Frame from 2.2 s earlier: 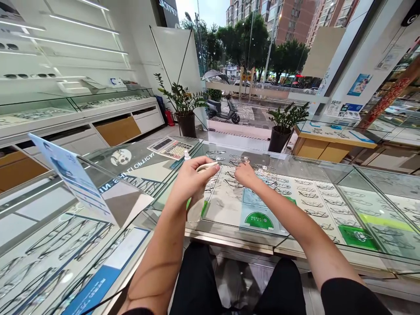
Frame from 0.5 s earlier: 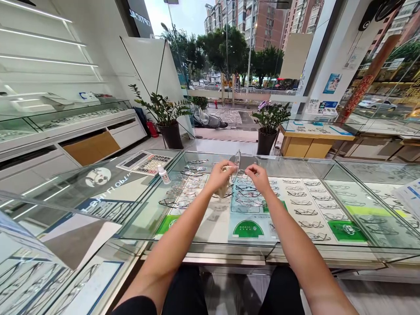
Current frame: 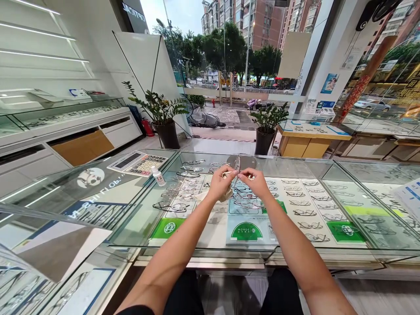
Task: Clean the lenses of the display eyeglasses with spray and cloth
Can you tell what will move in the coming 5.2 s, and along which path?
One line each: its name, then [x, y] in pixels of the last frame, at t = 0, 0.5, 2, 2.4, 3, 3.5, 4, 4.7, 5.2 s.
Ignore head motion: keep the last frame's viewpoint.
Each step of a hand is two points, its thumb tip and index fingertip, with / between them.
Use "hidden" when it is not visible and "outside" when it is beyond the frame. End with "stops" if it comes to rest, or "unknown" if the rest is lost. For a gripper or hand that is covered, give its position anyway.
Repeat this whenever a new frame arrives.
beige cleaning cloth: [226, 191] [223, 193] [225, 194] [225, 194] [225, 195] [223, 193] [224, 193] [226, 192] [193, 185]
left hand: [238, 171]/[234, 176] [240, 175]/[238, 172] [242, 178]/[241, 173] [243, 178]/[241, 173] [241, 176]/[239, 172] [236, 171]/[232, 167] [239, 174]/[235, 168] [235, 171]/[228, 165] [164, 163]/[153, 165]
right hand: [239, 175]/[240, 177] [241, 174]/[242, 177] [243, 170]/[256, 158] [246, 170]/[256, 158] [250, 170]/[256, 158] [251, 173]/[252, 163] [243, 172]/[241, 169] [243, 170]/[242, 172] [243, 170]/[243, 173]

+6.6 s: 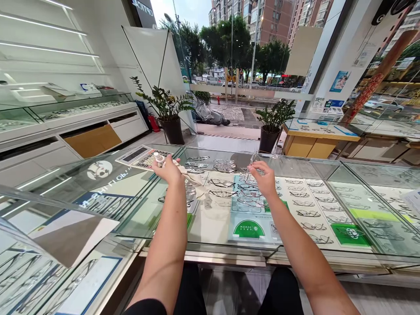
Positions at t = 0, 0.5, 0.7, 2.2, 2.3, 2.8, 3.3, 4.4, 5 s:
thin metal-framed eyeglasses: [252, 164] [252, 165] [254, 164] [242, 165] [241, 166] [241, 166] [251, 162] stops
small white spray bottle: [160, 159] [175, 150] [199, 153] [232, 170] [232, 171] [232, 171] [236, 178] [179, 161] [160, 174]
beige cleaning cloth: [196, 186] [197, 180] [207, 183] [225, 193] [224, 193] [225, 192] [227, 195] [176, 199] [149, 204]
left hand: [171, 157]/[159, 157] [182, 147]/[177, 150] [202, 150]/[200, 151] [234, 164]/[235, 176] [235, 165]/[234, 176] [235, 166]/[234, 176] [245, 176]/[241, 181] [187, 164]/[186, 168] [168, 178]/[160, 176]
right hand: [249, 167]/[248, 170] [250, 167]/[249, 169] [251, 166]/[250, 169] [242, 174]/[241, 177] [241, 175]/[239, 179] [242, 175]/[241, 178] [249, 168]/[247, 170] stops

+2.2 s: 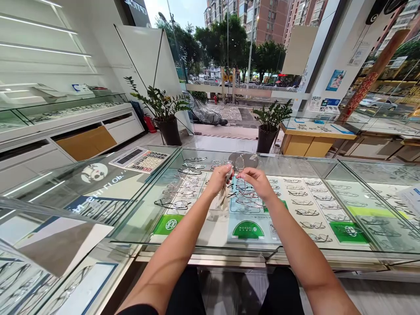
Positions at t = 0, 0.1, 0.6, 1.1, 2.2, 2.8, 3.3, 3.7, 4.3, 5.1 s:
thin metal-framed eyeglasses: [240, 166] [238, 167] [238, 166] [249, 162] [250, 163] [250, 163] [250, 162] [250, 162] [258, 160] [254, 158]
small white spray bottle: [229, 171] [229, 172] [229, 172] [234, 179] [174, 163] [155, 177] [156, 176] stops
beige cleaning cloth: [222, 194] [222, 195] [223, 194] [225, 197] [172, 203] [144, 208] [147, 207] [143, 214] [236, 187] [237, 187]
left hand: [231, 165]/[233, 177] [232, 166]/[232, 177] [233, 167]/[232, 177] [243, 177]/[238, 182] [183, 166]/[182, 170] [164, 180]/[155, 179] [165, 181]/[156, 178] [160, 169]/[138, 162] [237, 175]/[231, 162] [242, 169]/[240, 174]
right hand: [240, 174]/[239, 178] [239, 176]/[237, 180] [240, 176]/[239, 179] [247, 168]/[245, 171] [250, 167]/[248, 169] [248, 169]/[247, 171] [248, 169]/[247, 171] [249, 168]/[248, 171] [255, 164]/[253, 167] [255, 166]/[253, 169]

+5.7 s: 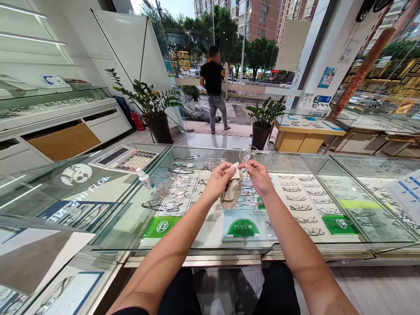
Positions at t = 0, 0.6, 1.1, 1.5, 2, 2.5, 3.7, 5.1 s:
thin metal-framed eyeglasses: [246, 157] [242, 160] [243, 159] [241, 161] [241, 159] [240, 161] [235, 168] [232, 168]
left hand: [238, 167]/[234, 170] [241, 173]/[235, 169] [244, 175]/[240, 181] [245, 177]/[244, 174] [241, 175]/[242, 179] [247, 179]/[243, 174] [222, 158]/[228, 169] [232, 167]/[228, 173]
right hand: [245, 165]/[242, 167] [242, 165]/[240, 167] [242, 165]/[241, 168] [240, 166]/[239, 169] [242, 167]/[240, 170] [242, 166]/[240, 168] [242, 170]/[241, 175] [231, 181]/[230, 184]

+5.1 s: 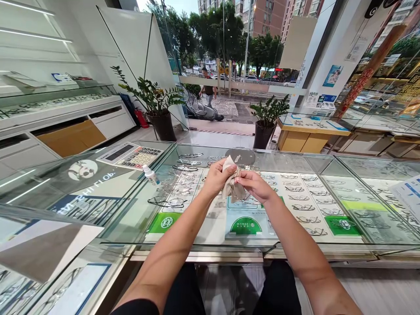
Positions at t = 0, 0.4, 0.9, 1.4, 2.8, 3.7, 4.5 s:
thin metal-framed eyeglasses: [238, 166] [237, 164] [242, 169] [246, 159] [247, 125] [248, 125] [250, 122]
beige cleaning cloth: [232, 180] [226, 181] [224, 183] [223, 181] [213, 150] [217, 136] [212, 159]
left hand: [238, 165]/[233, 171] [222, 153]/[224, 159] [246, 179]/[239, 156] [246, 171]/[235, 152] [241, 131]/[222, 114] [240, 131]/[228, 114] [238, 131]/[228, 117]
right hand: [236, 179]/[235, 182] [248, 168]/[246, 172] [253, 173]/[253, 179] [267, 149]/[270, 156] [265, 134]/[274, 121] [269, 135]/[276, 119] [270, 132]/[276, 116]

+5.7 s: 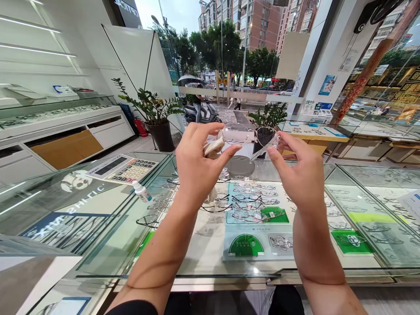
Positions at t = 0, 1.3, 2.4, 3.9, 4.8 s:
thin metal-framed eyeglasses: [250, 137] [251, 134] [252, 132] [251, 136] [275, 140]
beige cleaning cloth: [213, 157] [211, 175] [209, 154] [221, 176] [229, 210]
left hand: [240, 146]/[225, 127] [239, 143]/[226, 127] [239, 147]/[216, 121] [244, 147]/[220, 122] [248, 141]/[250, 146]
right hand: [271, 149]/[274, 131] [272, 147]/[282, 127] [292, 139]/[287, 125] [288, 139]/[280, 136] [265, 154]/[269, 146]

